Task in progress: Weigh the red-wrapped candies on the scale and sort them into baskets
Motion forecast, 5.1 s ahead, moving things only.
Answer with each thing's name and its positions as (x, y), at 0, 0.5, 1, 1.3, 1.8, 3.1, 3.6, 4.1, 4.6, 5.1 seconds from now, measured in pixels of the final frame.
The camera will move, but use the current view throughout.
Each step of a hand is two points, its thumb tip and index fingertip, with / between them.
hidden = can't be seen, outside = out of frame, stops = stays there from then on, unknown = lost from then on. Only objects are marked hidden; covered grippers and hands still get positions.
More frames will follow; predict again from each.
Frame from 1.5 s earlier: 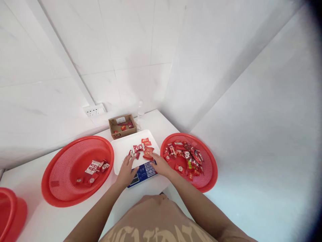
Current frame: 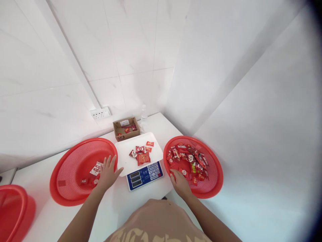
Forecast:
red plastic mesh basket: (84, 171) (82, 172) (81, 175) (81, 174) (81, 174) hidden outside (32, 205) stops
red plastic mesh basket: (10, 212) (10, 212) (10, 212) (10, 212) (10, 212) hidden (63, 170) (83, 164) stops
left hand: (121, 166)/(115, 156) (106, 183)/(108, 175) (108, 178)/(111, 173) (115, 181)/(119, 179) (123, 182)/(126, 176) unknown
right hand: (172, 175)/(169, 170) (172, 174)/(169, 170) (172, 174)/(169, 170) (172, 174)/(170, 170) (172, 175)/(169, 170) (171, 174)/(170, 170) (172, 175)/(170, 170) (173, 171)/(172, 168) (170, 160)/(172, 152) (181, 168)/(177, 164)

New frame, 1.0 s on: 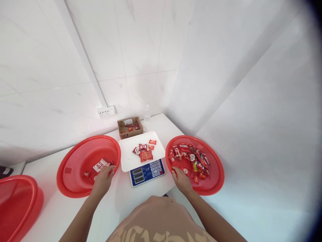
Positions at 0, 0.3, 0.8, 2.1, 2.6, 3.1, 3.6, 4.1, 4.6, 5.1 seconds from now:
red plastic mesh basket: (89, 166) (89, 166) (89, 166) hidden (37, 227) (50, 188) stops
red plastic mesh basket: (15, 208) (15, 208) (15, 208) hidden (71, 162) (90, 158) stops
left hand: (113, 171)/(116, 168) (120, 174)/(123, 173) (127, 176)/(130, 170) unknown
right hand: (174, 171)/(171, 167) (173, 171)/(172, 167) (174, 171)/(171, 168) (173, 171)/(172, 168) (173, 172)/(172, 168) (175, 168)/(174, 166) (172, 159)/(174, 151) (183, 167)/(179, 163) (182, 175)/(181, 164) unknown

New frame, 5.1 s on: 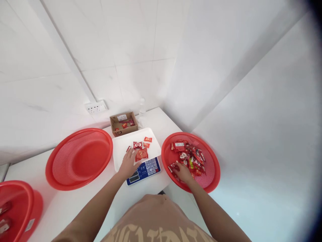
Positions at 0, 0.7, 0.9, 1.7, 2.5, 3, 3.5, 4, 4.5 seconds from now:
handful of red-wrapped candies: (138, 151) (137, 148) (117, 143) (83, 169) stops
pair of small orange-red candies: (147, 142) (147, 142) (147, 142) (149, 141) hidden hidden (104, 153) stops
bunch of red candy packets: hidden hidden hidden hidden hidden hidden (191, 163) (162, 163) (159, 164)
left hand: (140, 161)/(138, 150) (137, 151)/(136, 143) (120, 146)/(116, 139) (147, 145)/(150, 138) (100, 154)/(98, 150) (114, 158)/(113, 154) (129, 161)/(130, 157) (165, 167)/(163, 161) (155, 165)/(156, 160)

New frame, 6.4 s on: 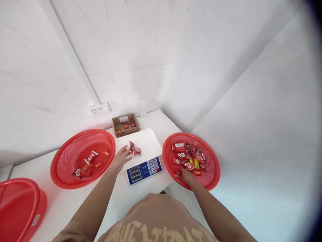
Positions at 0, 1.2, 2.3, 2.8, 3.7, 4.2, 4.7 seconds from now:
small red-wrapped candy: hidden hidden hidden (189, 171) (151, 168) (135, 158) hidden
left hand: (130, 148)/(129, 146) (129, 161)/(128, 160) (133, 162)/(132, 161) (136, 166)/(135, 165) (154, 167)/(154, 167) (138, 158)/(135, 149) (142, 156)/(139, 146)
right hand: (177, 176)/(178, 172) (180, 167)/(179, 161) (188, 177)/(187, 169) (189, 173)/(187, 171) (157, 169)/(156, 167) (166, 171)/(164, 165) (168, 174)/(165, 163)

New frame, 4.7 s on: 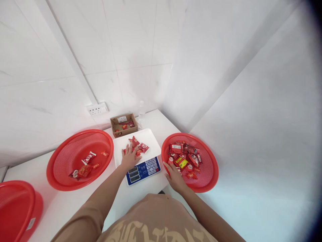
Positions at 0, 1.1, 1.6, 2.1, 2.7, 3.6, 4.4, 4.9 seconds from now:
red plastic mesh basket: (14, 212) (14, 212) (49, 174) (60, 162) (72, 158) stops
red plastic mesh basket: (80, 159) (78, 167) (65, 191) (44, 226) (38, 205) stops
red and white snack packets: hidden hidden hidden hidden hidden hidden (195, 159) (182, 161)
left hand: (141, 156)/(138, 146) (78, 182)/(67, 174) unknown
right hand: (167, 174)/(164, 163) (167, 174)/(167, 162) (167, 174)/(167, 163) (167, 174)/(167, 164) (167, 175)/(167, 165) (184, 173)/(188, 163) (195, 159)/(194, 158) (187, 156)/(185, 156)

